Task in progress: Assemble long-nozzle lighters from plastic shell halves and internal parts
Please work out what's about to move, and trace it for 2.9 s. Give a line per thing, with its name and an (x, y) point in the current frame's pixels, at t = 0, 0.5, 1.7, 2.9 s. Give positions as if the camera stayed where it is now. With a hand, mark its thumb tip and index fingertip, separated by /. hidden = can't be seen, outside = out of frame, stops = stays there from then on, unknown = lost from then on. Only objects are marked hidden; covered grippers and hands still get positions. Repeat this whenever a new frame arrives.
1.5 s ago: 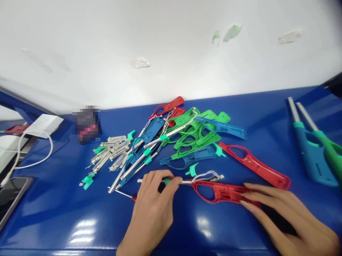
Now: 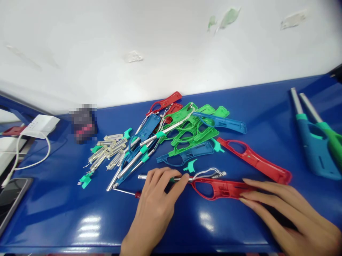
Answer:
metal nozzle tube with teal collar and white wires: (181, 178) (179, 178) (178, 187) (178, 186)
left hand: (170, 183)/(188, 176) (168, 183)/(187, 175) (187, 185)/(188, 181) (188, 186)/(190, 182)
right hand: (255, 203)/(243, 197) (254, 204)/(243, 197) (235, 188)/(231, 174) (226, 190)/(229, 188)

